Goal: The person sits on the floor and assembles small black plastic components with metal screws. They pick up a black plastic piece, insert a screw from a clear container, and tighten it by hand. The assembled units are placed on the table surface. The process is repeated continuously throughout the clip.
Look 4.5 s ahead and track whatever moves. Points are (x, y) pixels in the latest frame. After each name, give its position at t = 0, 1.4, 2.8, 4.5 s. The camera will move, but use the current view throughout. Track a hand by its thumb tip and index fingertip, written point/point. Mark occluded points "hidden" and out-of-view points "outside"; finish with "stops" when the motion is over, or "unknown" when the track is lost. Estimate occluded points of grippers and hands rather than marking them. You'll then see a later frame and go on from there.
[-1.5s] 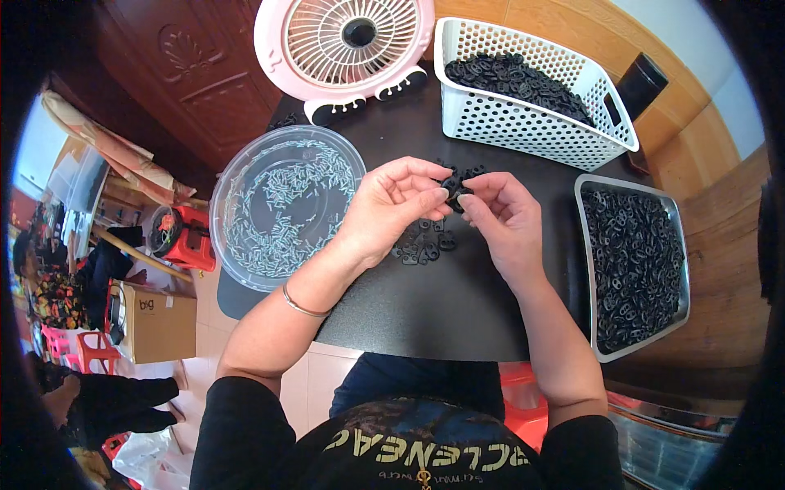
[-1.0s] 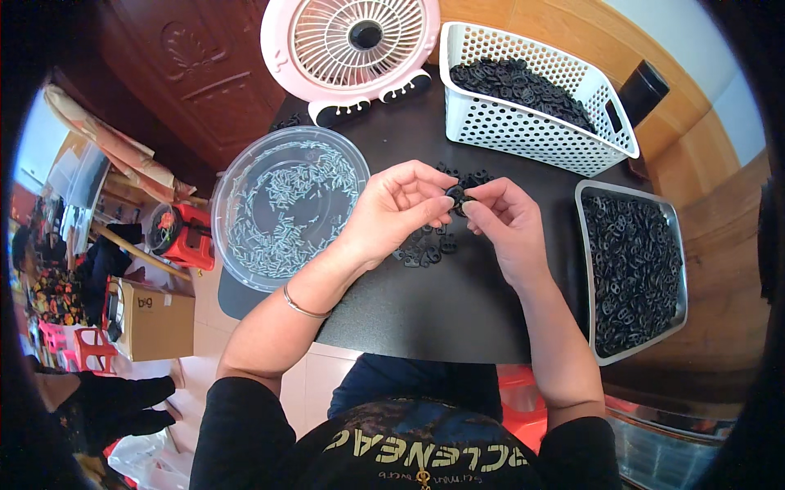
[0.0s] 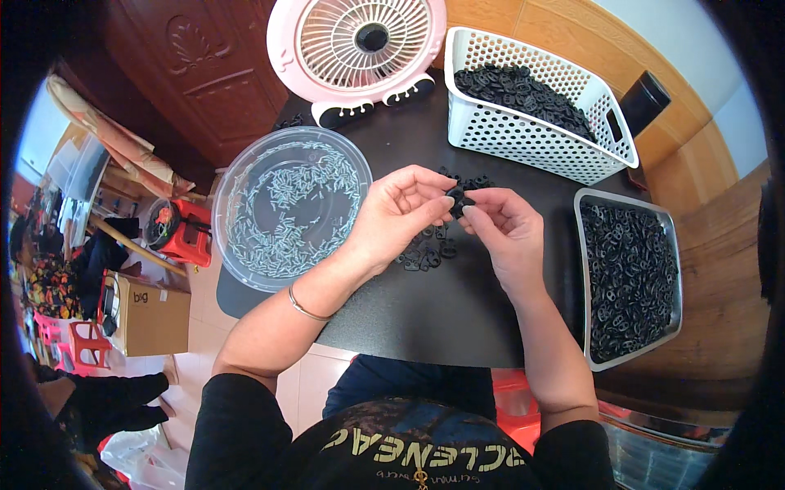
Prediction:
black plastic buckle assembly: (457, 200) (462, 203) (461, 220) hidden
left hand: (450, 201)/(452, 186) (454, 208)/(457, 192) (452, 215)/(451, 206) (289, 300)/(292, 282)
right hand: (471, 210)/(470, 198) (471, 211)/(477, 201) (451, 232)/(460, 207) (498, 194)/(499, 181)

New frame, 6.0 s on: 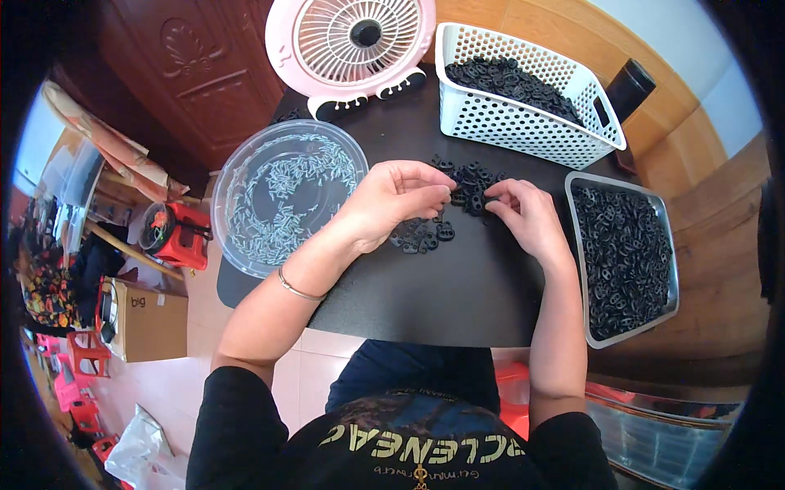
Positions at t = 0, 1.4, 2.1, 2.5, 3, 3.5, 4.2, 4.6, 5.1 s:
left hand: (446, 193)/(452, 187) (429, 177)/(429, 174) (436, 193)/(437, 179) (439, 196)/(439, 182) (440, 199)/(438, 186) (441, 203)/(437, 182) (445, 194)/(443, 197) stops
right hand: (495, 206)/(498, 195) (439, 225)/(440, 212) (466, 201)/(460, 179) (461, 203)/(462, 166) (462, 202)/(470, 169) (460, 203)/(469, 175) (467, 198)/(471, 177) (463, 198)/(459, 184) (459, 202)/(458, 192)

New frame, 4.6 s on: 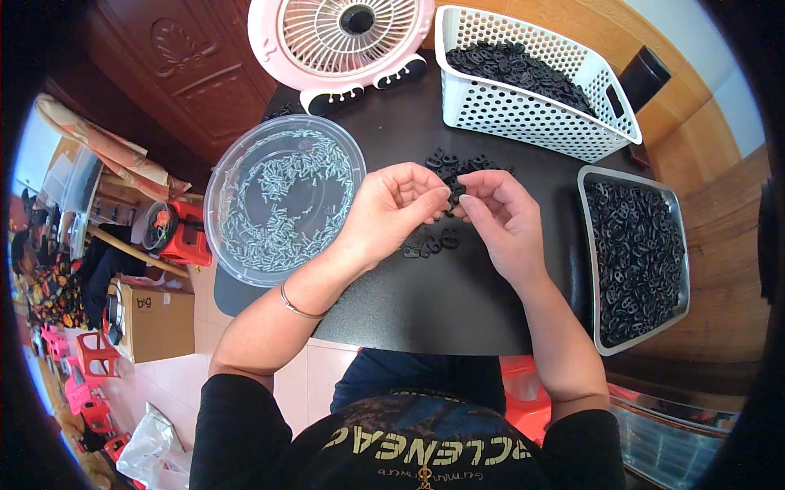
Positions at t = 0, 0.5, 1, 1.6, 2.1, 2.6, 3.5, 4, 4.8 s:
black plastic buckle assembly: (457, 190) (457, 195) (458, 190) (456, 194) (456, 192) (453, 194) (455, 187) (486, 173) (475, 184)
left hand: (445, 194)/(444, 193) (447, 197)/(445, 196) (442, 186)/(444, 202) (441, 200)/(440, 199) (444, 191)/(442, 200) (441, 198)/(439, 199) (440, 190)/(443, 191) (435, 223)/(446, 194) (445, 206)/(449, 195)
right hand: (468, 199)/(463, 183) (464, 203)/(462, 192) (464, 198)/(464, 187) (463, 202)/(461, 190) (465, 201)/(463, 189) (460, 201)/(459, 192) (466, 196)/(460, 180) (493, 178)/(484, 162) (482, 183)/(475, 173)

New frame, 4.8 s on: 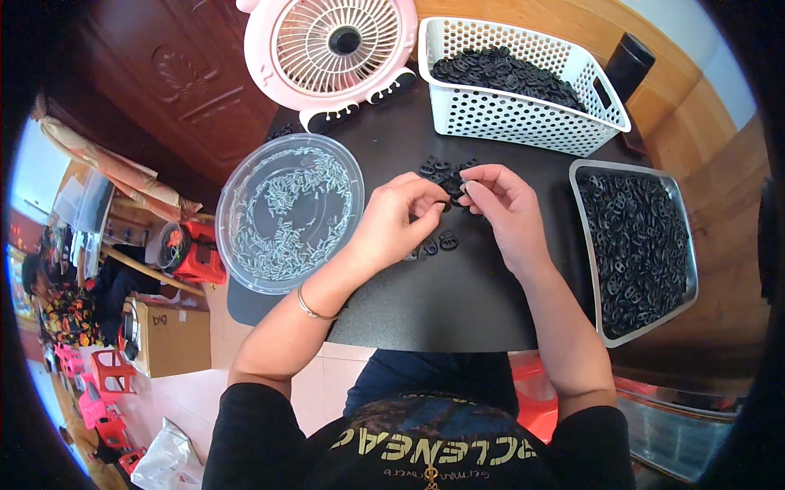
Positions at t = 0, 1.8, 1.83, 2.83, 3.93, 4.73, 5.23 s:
black plastic buckle assembly: (465, 186) (452, 190) (451, 189) (450, 193) (447, 207) hidden hidden
flat black plastic buckle piece: (443, 206) (439, 187) (439, 186) (446, 192) (445, 207) hidden hidden
left hand: (439, 210)/(443, 199) (436, 197)/(442, 173) (436, 197)/(442, 173) (441, 204)/(448, 180) (434, 202)/(434, 181) (409, 186)/(413, 165) (302, 223)/(305, 213)
right hand: (472, 185)/(465, 176) (462, 198)/(459, 186) (462, 198)/(460, 186) (460, 202)/(464, 193) (439, 226)/(443, 192) (457, 177)/(465, 154) (494, 121)/(508, 86)

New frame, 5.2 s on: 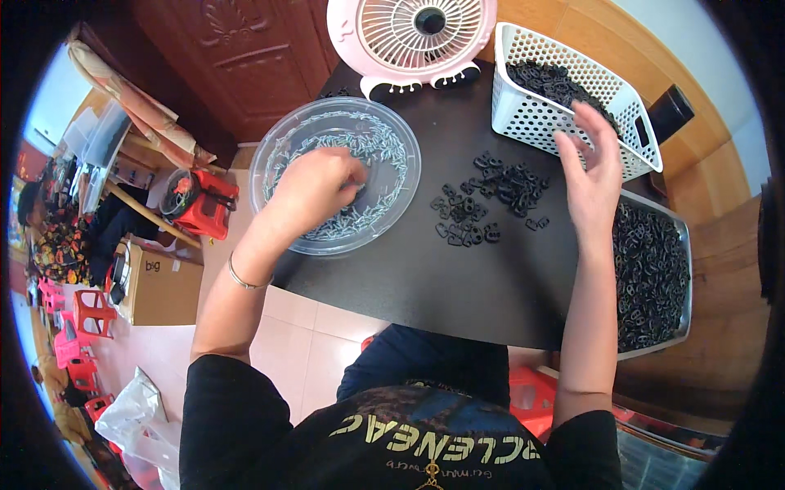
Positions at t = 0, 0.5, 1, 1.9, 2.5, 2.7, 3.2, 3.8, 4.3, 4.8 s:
black plastic buckle assembly: hidden hidden hidden hidden (514, 172) (508, 181) (503, 179) (507, 181) (506, 177) (503, 183)
left hand: (353, 186)/(359, 177) (376, 189)/(382, 184) (366, 184)/(369, 178) (482, 161)/(485, 142) (482, 164)/(486, 145) (485, 168)/(488, 149) (490, 172)/(489, 154) (494, 179)/(488, 152) (495, 172)/(494, 182) (492, 187)/(490, 184)
right hand: (562, 134)/(579, 107) (556, 177)/(560, 159) (536, 224)/(541, 211) (488, 217)/(485, 205) (522, 179)/(519, 164) (517, 185)/(516, 167) (509, 191)/(510, 176) (510, 190)/(509, 178) (512, 188)/(513, 177) (508, 192)/(506, 181)

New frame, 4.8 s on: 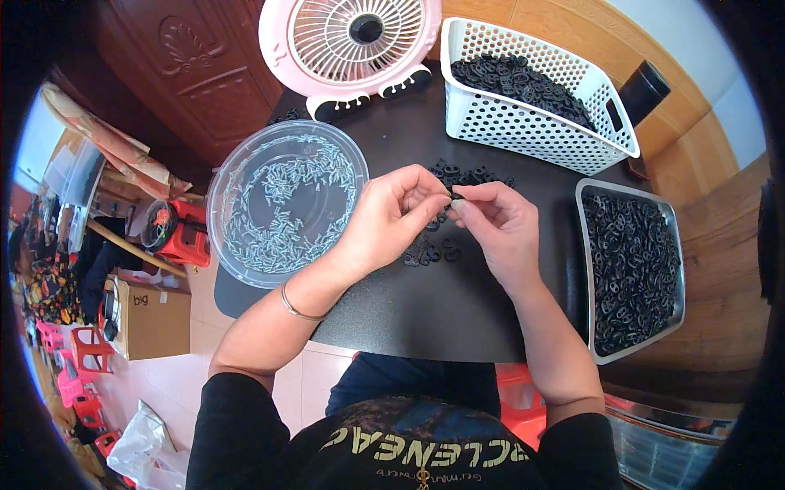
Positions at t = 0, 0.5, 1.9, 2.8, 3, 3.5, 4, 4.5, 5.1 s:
left hand: (441, 202)/(440, 199) (438, 183)/(442, 200) (455, 209)/(448, 194) (447, 201)/(447, 197) (446, 194)/(449, 194) (443, 193)/(445, 189) (441, 200)/(444, 189) (441, 188)/(443, 182) (446, 195)/(448, 187)

